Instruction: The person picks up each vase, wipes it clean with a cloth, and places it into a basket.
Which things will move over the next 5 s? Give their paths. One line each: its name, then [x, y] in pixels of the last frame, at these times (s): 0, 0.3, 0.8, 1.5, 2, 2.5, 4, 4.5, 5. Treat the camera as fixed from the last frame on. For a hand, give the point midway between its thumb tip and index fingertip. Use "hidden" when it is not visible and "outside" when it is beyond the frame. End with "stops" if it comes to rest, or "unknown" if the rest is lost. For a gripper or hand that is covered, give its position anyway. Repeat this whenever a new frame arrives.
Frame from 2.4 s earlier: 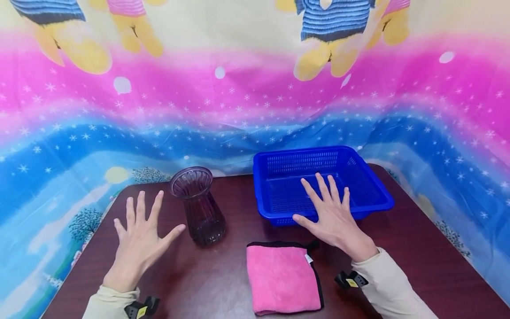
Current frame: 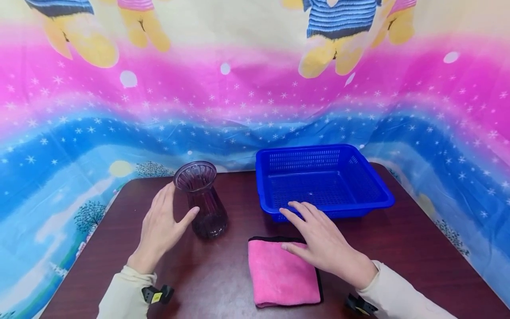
pink cloth with black trim: [284, 272] [284, 272] [284, 272] [284, 272] [284, 272] [283, 270] [279, 264] [278, 262] [277, 261]
left hand: [187, 194] [189, 194] [194, 191] [200, 190] [202, 191] [203, 192] stops
right hand: [283, 229] [283, 236] [280, 249] [280, 261] [283, 270] [283, 269] [286, 267] [286, 263] [283, 259]

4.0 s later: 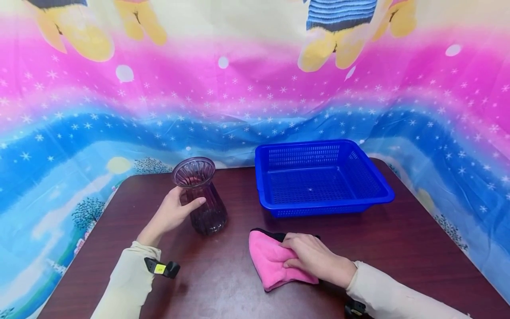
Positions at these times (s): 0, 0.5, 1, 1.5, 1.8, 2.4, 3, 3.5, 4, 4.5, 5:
pink cloth with black trim: [279, 261] [278, 258] [276, 257] [267, 252] [261, 246] [252, 235] [242, 224] [239, 219] [235, 214] [230, 207] [227, 202]
right hand: [285, 263] [285, 259] [282, 255] [273, 250] [267, 246] [259, 238] [250, 226] [247, 219] [244, 213] [238, 204] [234, 196]

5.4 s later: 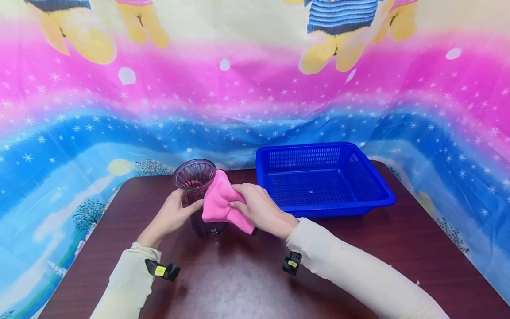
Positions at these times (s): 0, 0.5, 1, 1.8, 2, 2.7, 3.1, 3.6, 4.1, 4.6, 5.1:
pink cloth with black trim: [225, 202] [222, 202] [222, 205] [225, 210] [226, 211] [229, 215] [230, 217] [230, 220] [230, 221] [229, 220] [224, 215]
right hand: [231, 198] [230, 204] [231, 207] [233, 211] [233, 212] [236, 216] [238, 219] [240, 222] [240, 222] [238, 222] [235, 218]

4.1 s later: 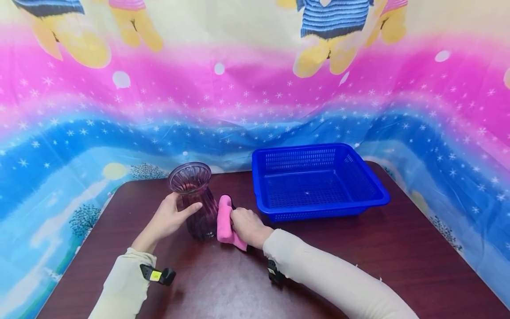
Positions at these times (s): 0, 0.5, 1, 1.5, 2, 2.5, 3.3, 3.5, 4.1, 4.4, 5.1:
pink cloth with black trim: [227, 223] [225, 222] [220, 218] [216, 209] [213, 203] [212, 202] [213, 202] [213, 202] [213, 203] [214, 204] [215, 207]
right hand: [237, 225] [235, 224] [231, 220] [226, 212] [222, 205] [222, 203] [223, 204] [224, 204] [224, 205] [225, 206] [227, 209]

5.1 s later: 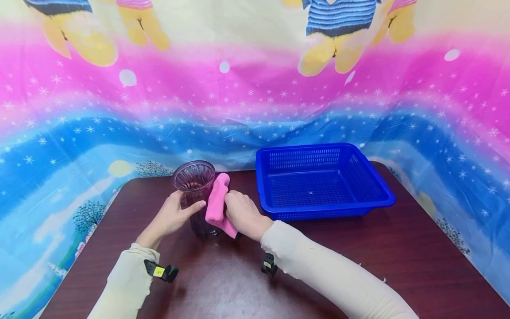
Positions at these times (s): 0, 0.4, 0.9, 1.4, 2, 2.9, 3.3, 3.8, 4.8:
pink cloth with black trim: [218, 206] [220, 208] [222, 212] [225, 216] [227, 221] [228, 221] [229, 221] [227, 217] [220, 209]
right hand: [230, 208] [231, 209] [233, 213] [235, 219] [238, 223] [238, 222] [240, 222] [237, 218] [231, 211]

